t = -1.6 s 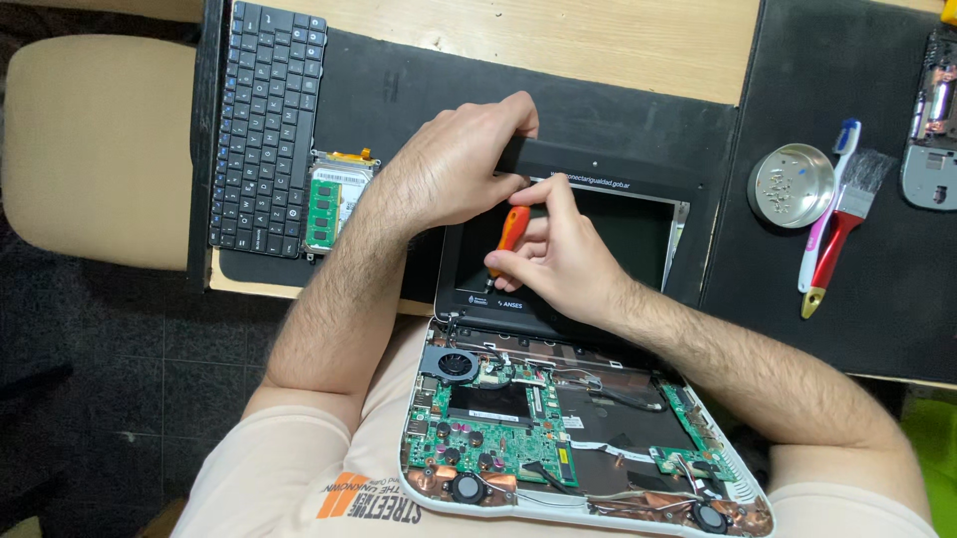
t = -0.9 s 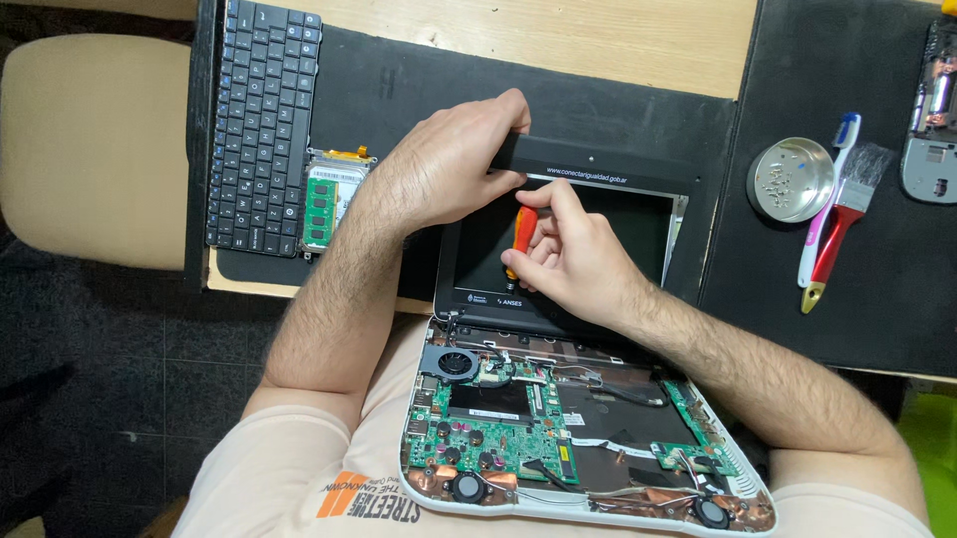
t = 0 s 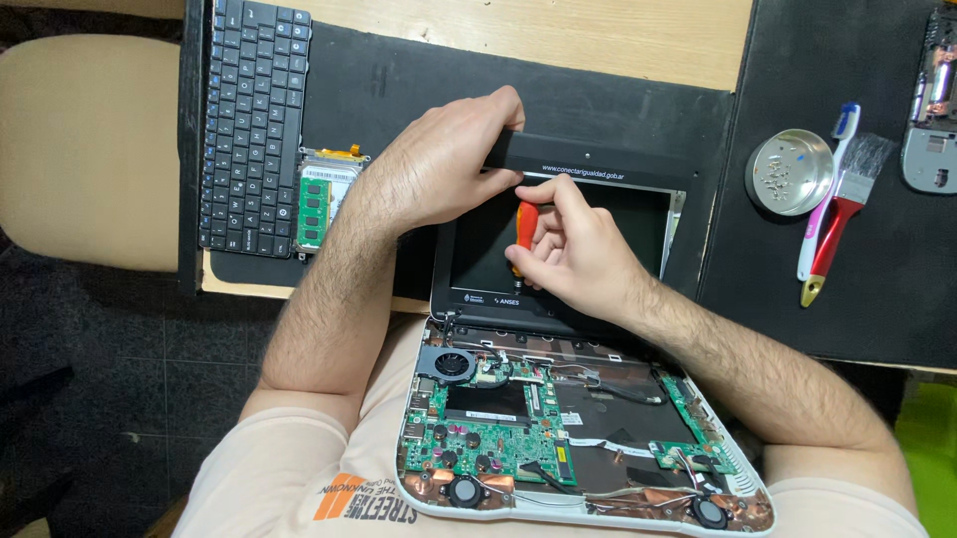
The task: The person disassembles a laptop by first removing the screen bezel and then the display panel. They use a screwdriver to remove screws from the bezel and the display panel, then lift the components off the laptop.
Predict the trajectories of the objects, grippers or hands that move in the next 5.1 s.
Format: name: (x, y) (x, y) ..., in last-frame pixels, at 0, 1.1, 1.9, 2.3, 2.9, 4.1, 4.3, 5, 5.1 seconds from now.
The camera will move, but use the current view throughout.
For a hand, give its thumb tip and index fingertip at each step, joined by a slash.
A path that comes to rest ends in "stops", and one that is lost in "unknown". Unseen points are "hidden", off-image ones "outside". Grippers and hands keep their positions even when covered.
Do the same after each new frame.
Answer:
orange-red screwdriver: (525, 236) (573, 244) (789, 231) (729, 239) (707, 241) stops
black screen bezel: (546, 312) (553, 311) (559, 310) (556, 311) (551, 316) (557, 88) (556, 75) (555, 38) (555, 38)
left hand: (510, 177)/(506, 136) (511, 176)/(506, 133) (504, 179)/(502, 128) (448, 271)/(456, 177) (423, 294)/(439, 255) (432, 86)/(424, 35) (432, 68)/(427, 24) (439, 70)/(431, 47) (447, 93)/(439, 51)
right hand: (512, 256)/(523, 210) (560, 263)/(567, 212) (761, 231)/(826, 185) (718, 254)/(761, 208) (679, 327)/(689, 299) (673, 124)/(701, 55) (670, 106)/(698, 38) (666, 79)/(675, 40) (659, 92)/(661, 55)

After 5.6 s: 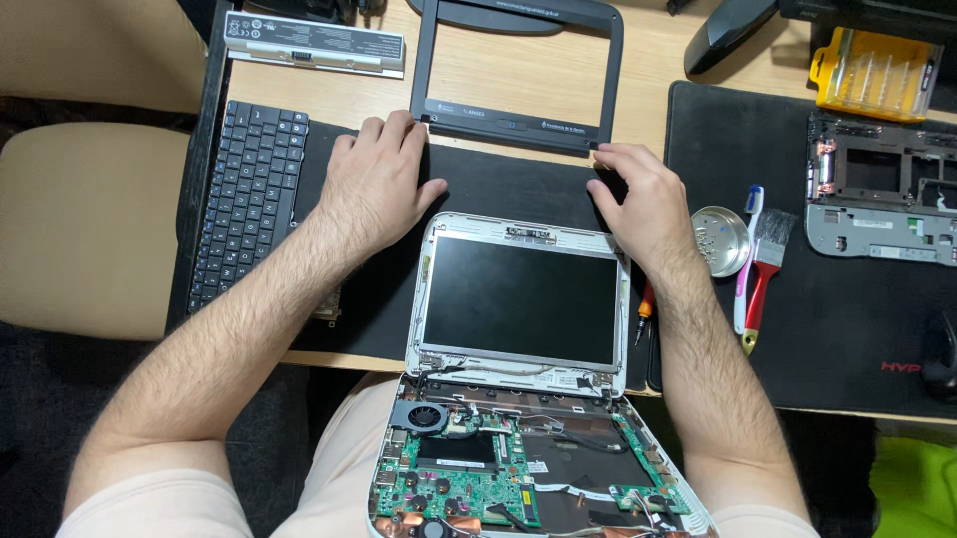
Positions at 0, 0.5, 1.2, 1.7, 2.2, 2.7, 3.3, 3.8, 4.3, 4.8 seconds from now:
orange-red screwdriver: (646, 302) (646, 302) (646, 302) (651, 292) (655, 284) (486, 216) (431, 199) (423, 212) stops
black screen bezel: (508, 127) (510, 111) (508, 81) stops
left hand: (439, 185)/(418, 134) (453, 182)/(414, 125) (464, 166)/(422, 104) (460, 279)/(447, 216) (451, 271)/(436, 217) (426, 270)/(429, 259) (417, 266)/(427, 258) stops
right hand: (594, 182)/(593, 155) (574, 184)/(588, 150) (558, 181)/(567, 139) (611, 249)/(600, 230) (646, 303)/(673, 276) (485, 230)/(490, 192) (434, 218)/(436, 169) (418, 217)/(411, 192) (424, 205)/(426, 184) (436, 188)/(419, 192)

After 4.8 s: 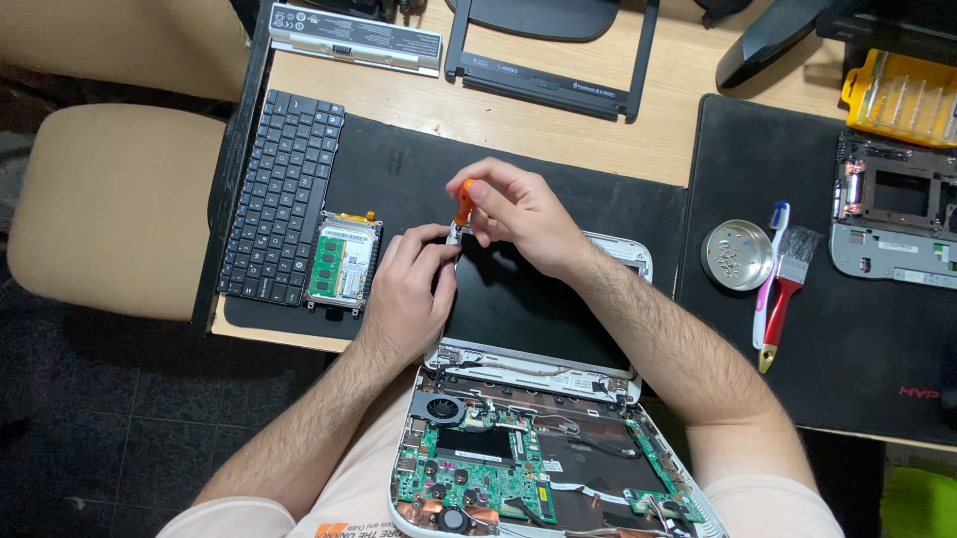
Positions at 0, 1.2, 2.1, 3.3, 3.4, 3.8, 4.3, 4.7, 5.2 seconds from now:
orange-red screwdriver: (465, 202) (469, 200) (477, 186) (461, 206) (460, 202) (471, 196) (471, 195) (479, 195) (482, 195)
right hand: (470, 182)/(453, 185) (488, 173)/(463, 173) (481, 176)/(468, 159) (459, 209)/(462, 186) (474, 193)/(452, 180) (478, 189)/(454, 166) (474, 193)/(456, 160) (460, 214)/(466, 188) (463, 213)/(468, 185)

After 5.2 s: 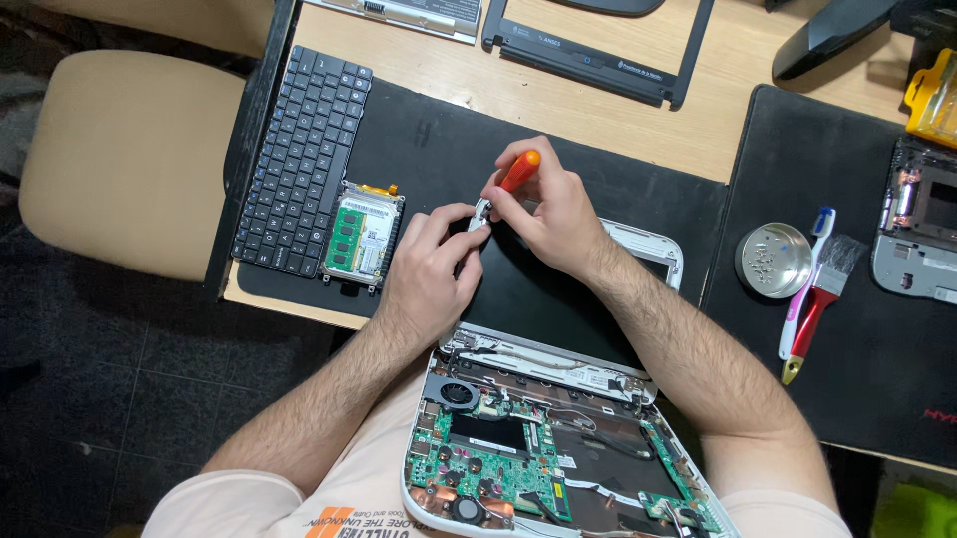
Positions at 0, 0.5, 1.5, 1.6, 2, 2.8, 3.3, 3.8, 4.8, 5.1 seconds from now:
orange-red screwdriver: (514, 176) (495, 195) (505, 179) (506, 184) (508, 169) (832, 232) (853, 246) (732, 363) (709, 372) (713, 370)
right hand: (492, 194)/(500, 165) (488, 197)/(487, 173) (525, 165)/(506, 138) (501, 185)/(500, 160) (530, 158)/(499, 130) (778, 231)/(791, 214) (829, 238)/(829, 246) (689, 357)/(791, 338) (669, 369)/(750, 358) (670, 368)/(753, 355)

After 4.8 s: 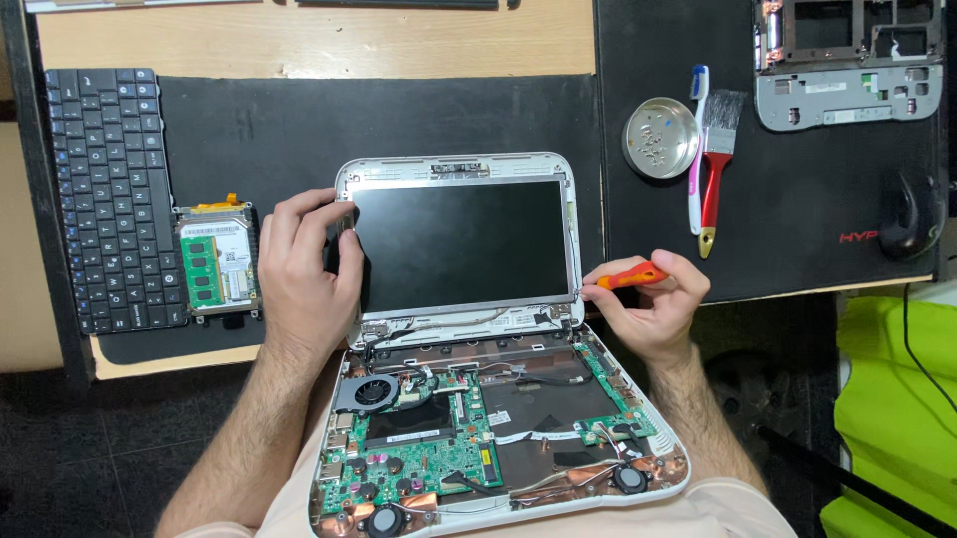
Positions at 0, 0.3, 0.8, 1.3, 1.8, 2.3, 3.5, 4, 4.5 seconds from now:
right hand: (587, 288)/(653, 252) (588, 287)/(656, 248) (584, 291)/(645, 258) (611, 299)/(614, 285) (638, 308)/(655, 268) (650, 286)/(639, 277) (656, 279)/(626, 274) (665, 288)/(627, 259) (650, 282)/(627, 266)

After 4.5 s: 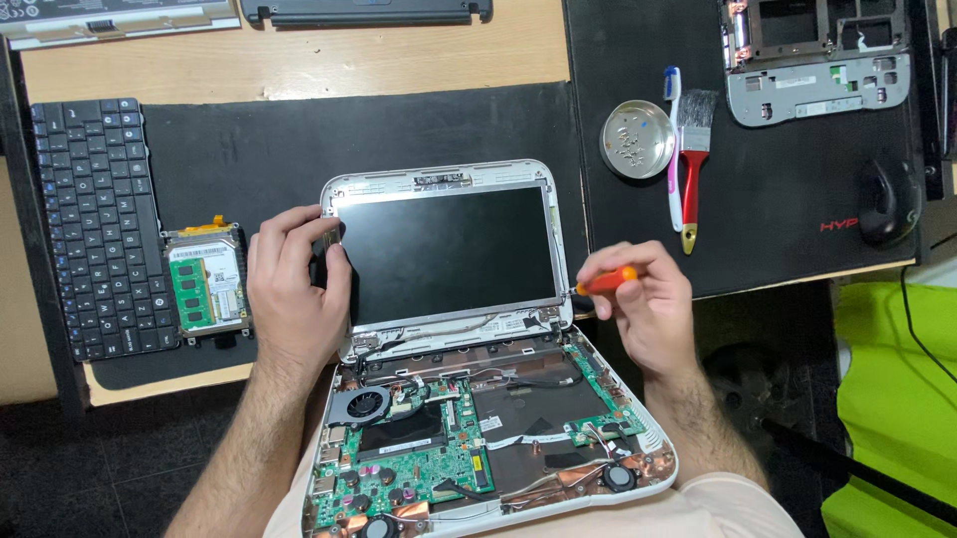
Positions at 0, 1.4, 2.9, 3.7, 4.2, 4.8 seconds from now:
orange-red screwdriver: (603, 282) (704, 158) (587, 160) (579, 168) (580, 163) (579, 157)
right hand: (631, 280)/(609, 266) (659, 158)/(702, 133) (556, 170)/(609, 120) (584, 158)/(605, 142) (587, 146)/(591, 122) (612, 127)/(585, 124)

